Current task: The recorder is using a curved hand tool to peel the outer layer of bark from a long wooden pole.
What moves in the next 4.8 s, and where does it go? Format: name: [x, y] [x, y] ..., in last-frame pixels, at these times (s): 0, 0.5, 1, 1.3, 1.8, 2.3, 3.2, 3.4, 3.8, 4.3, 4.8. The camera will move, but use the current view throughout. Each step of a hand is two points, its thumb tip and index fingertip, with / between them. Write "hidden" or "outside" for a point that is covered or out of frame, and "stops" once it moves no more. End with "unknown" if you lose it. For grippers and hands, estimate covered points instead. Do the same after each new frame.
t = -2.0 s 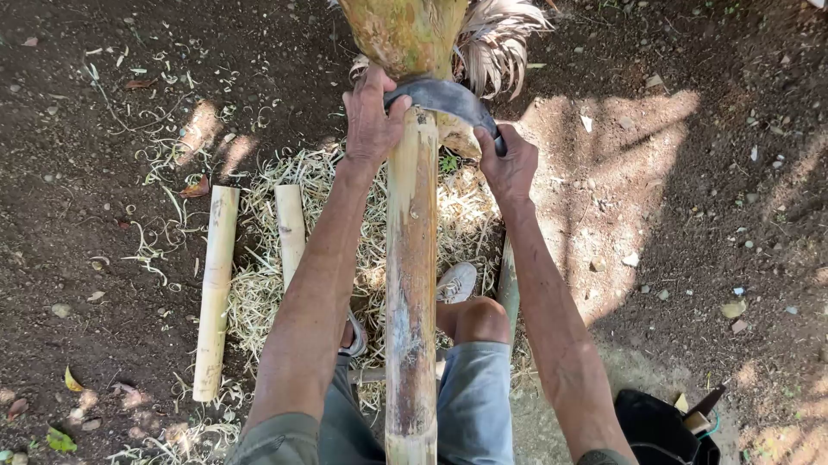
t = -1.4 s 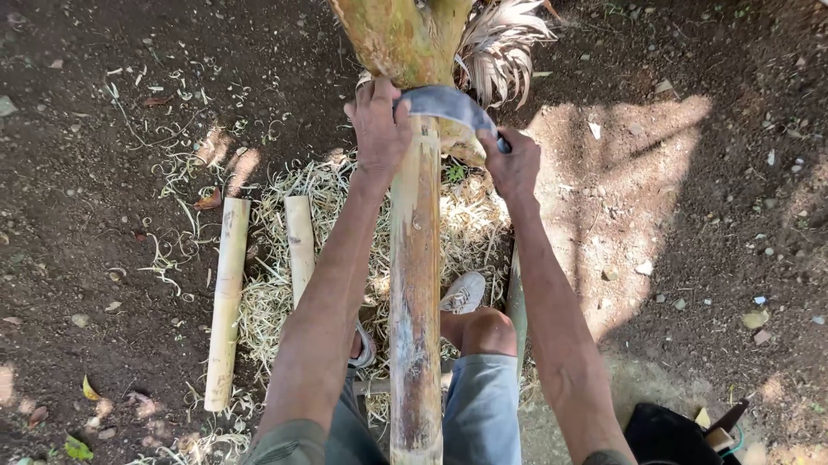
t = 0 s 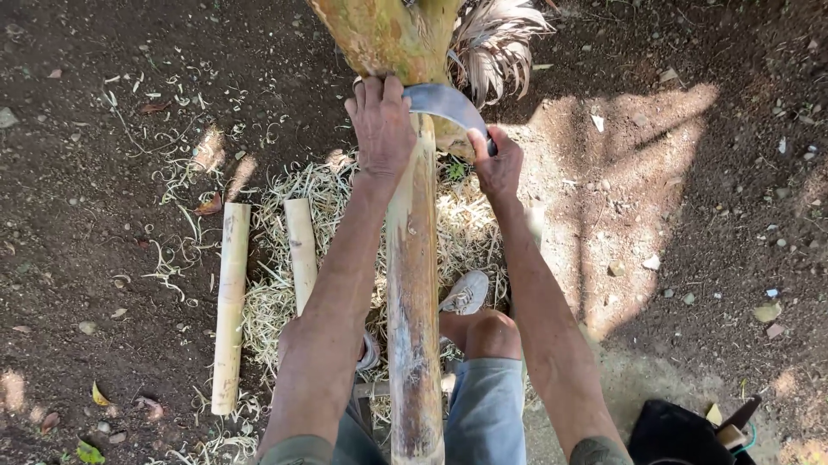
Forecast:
curved sickle knife: [461, 108] [458, 125] [464, 165] [457, 134] [456, 123] [465, 197] [461, 175] [455, 136] [461, 192] [452, 141] [459, 212]
left hand: [408, 102]/[399, 88] [407, 115]/[397, 100] [406, 157]/[400, 146] [410, 133]/[405, 125] [409, 120]/[406, 104] [415, 205]/[414, 198] [404, 178]/[406, 176] [398, 139]/[399, 135] [405, 200]/[404, 200] [393, 145]/[395, 143] [399, 220]/[395, 214]
right hand: [475, 132]/[479, 136] [471, 150]/[473, 161] [478, 187]/[481, 196] [450, 147]/[465, 140] [445, 135]/[462, 131] [453, 209]/[463, 193] [449, 188]/[468, 167] [443, 151]/[463, 144] [452, 206]/[469, 189] [438, 156]/[463, 149] [443, 224]/[466, 206]

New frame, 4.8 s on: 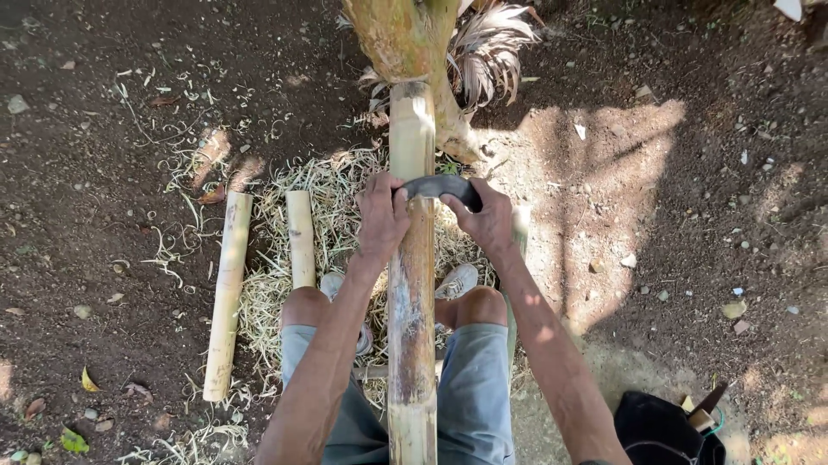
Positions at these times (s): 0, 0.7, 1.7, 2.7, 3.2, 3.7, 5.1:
curved sickle knife: [458, 187] [456, 236] [544, 264] [536, 266] [525, 259] [518, 258] [483, 121]
long partly peeled bamboo pole: [411, 287] [411, 287] [447, 300] [474, 319] [461, 289] [451, 296] [449, 272]
left hand: [405, 192]/[401, 186] [405, 239]/[404, 225] [450, 427]/[445, 391] [466, 458]/[490, 415] [469, 414]/[474, 385] [446, 429]/[463, 404] [391, 170]/[394, 163]
right hand: [443, 199]/[464, 185] [446, 244]/[462, 241] [543, 280]/[543, 292] [535, 282]/[542, 307] [524, 271]/[526, 286] [517, 273]/[518, 282] [480, 133]/[509, 148]

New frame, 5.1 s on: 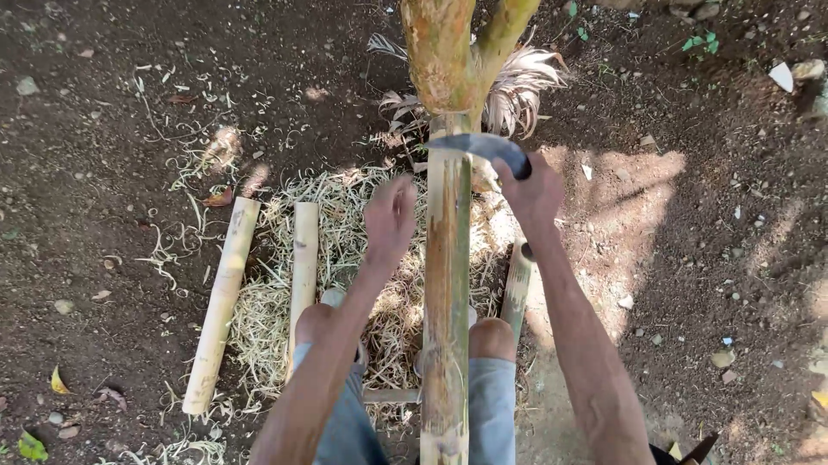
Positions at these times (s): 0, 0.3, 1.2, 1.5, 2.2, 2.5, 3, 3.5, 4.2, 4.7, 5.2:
curved sickle knife: [499, 150] [488, 118] [482, 150] [478, 112] [478, 164] [473, 150] [483, 116] [489, 148] [487, 122] [490, 181] [487, 125]
left hand: [410, 186]/[412, 179] [425, 121]/[426, 114] [420, 167]/[424, 167] [424, 128]/[423, 124] [420, 182]/[422, 192] [422, 162]/[419, 163] [425, 120]/[424, 119] [428, 146]/[427, 153] [430, 120]/[427, 121] [428, 185]/[427, 190] [431, 118]/[426, 114]
right hand: [496, 160]/[522, 178] [483, 133]/[515, 136] [473, 161]/[503, 165] [474, 126]/[503, 129] [474, 172]/[501, 169] [468, 166]/[495, 165] [481, 130]/[509, 140] [487, 161]/[508, 166] [479, 138]/[506, 145] [486, 193]/[503, 196] [481, 136]/[502, 152]

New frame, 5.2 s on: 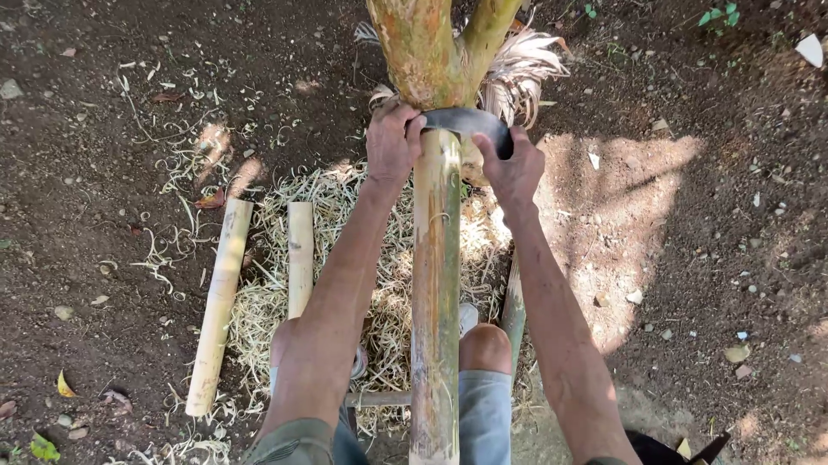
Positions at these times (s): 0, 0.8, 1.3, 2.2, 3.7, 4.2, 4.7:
curved sickle knife: [483, 124] [480, 166] [472, 138] [479, 165] [476, 126] [480, 166] [488, 137]
left hand: [421, 118]/[416, 114] [416, 156]/[415, 161] [410, 123]/[400, 125] [415, 166]/[415, 171] [426, 114]/[420, 112] [417, 154]/[419, 164] [442, 121]/[435, 123]
right hand: [477, 135]/[500, 151] [475, 179]/[493, 191] [465, 154]/[485, 160] [471, 181]/[498, 192] [471, 138]/[492, 146] [475, 177]/[490, 186] [479, 149]/[491, 158]

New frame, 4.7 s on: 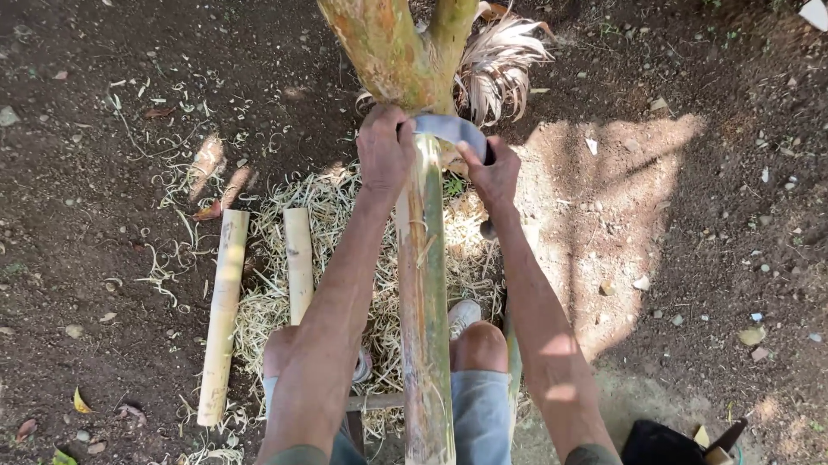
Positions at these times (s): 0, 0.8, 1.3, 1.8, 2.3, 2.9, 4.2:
curved sickle knife: [463, 132] [457, 158] [469, 248] [476, 273] [481, 261] [461, 133] [459, 127]
long partly peeled bamboo pole: [423, 305] [423, 305] [423, 305] [437, 328] [440, 330] [440, 304] [440, 304]
left hand: [411, 120]/[404, 123] [396, 147]/[395, 153] [408, 256]/[390, 240] [442, 417]/[413, 362] [440, 409]/[413, 357] [383, 148]/[382, 134] [390, 139]/[394, 142]
right hand: [457, 144]/[472, 152] [451, 171]/[466, 180] [469, 258]/[480, 270] [478, 292]/[491, 307] [483, 279]/[498, 290] [465, 150]/[493, 159] [457, 144]/[485, 145]

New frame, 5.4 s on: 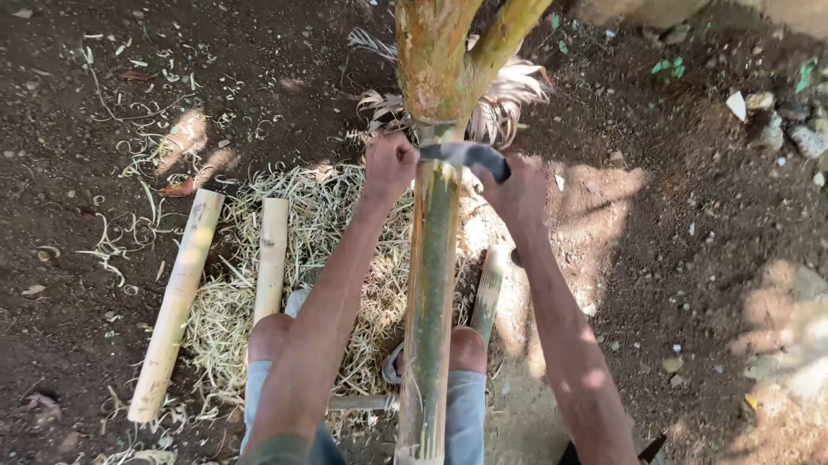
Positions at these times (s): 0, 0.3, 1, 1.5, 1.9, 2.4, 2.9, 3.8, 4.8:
curved sickle knife: [480, 156] [481, 170] [478, 171] [482, 215] [479, 157] [483, 193] [488, 131] [482, 177] [483, 136]
left hand: [407, 152]/[413, 157] [412, 172]/[414, 178] [413, 176]/[411, 184] [409, 218]/[413, 222] [415, 158]/[411, 164] [415, 204]/[415, 208] [427, 127]/[420, 128] [415, 171]/[412, 180] [421, 127]/[415, 129]
right hand: [479, 172]/[500, 179] [478, 186]/[499, 198] [473, 181]/[502, 183] [477, 226]/[499, 231] [475, 172]/[497, 180] [477, 208]/[498, 214] [482, 144]/[506, 157] [477, 184]/[499, 193] [476, 147]/[496, 157]

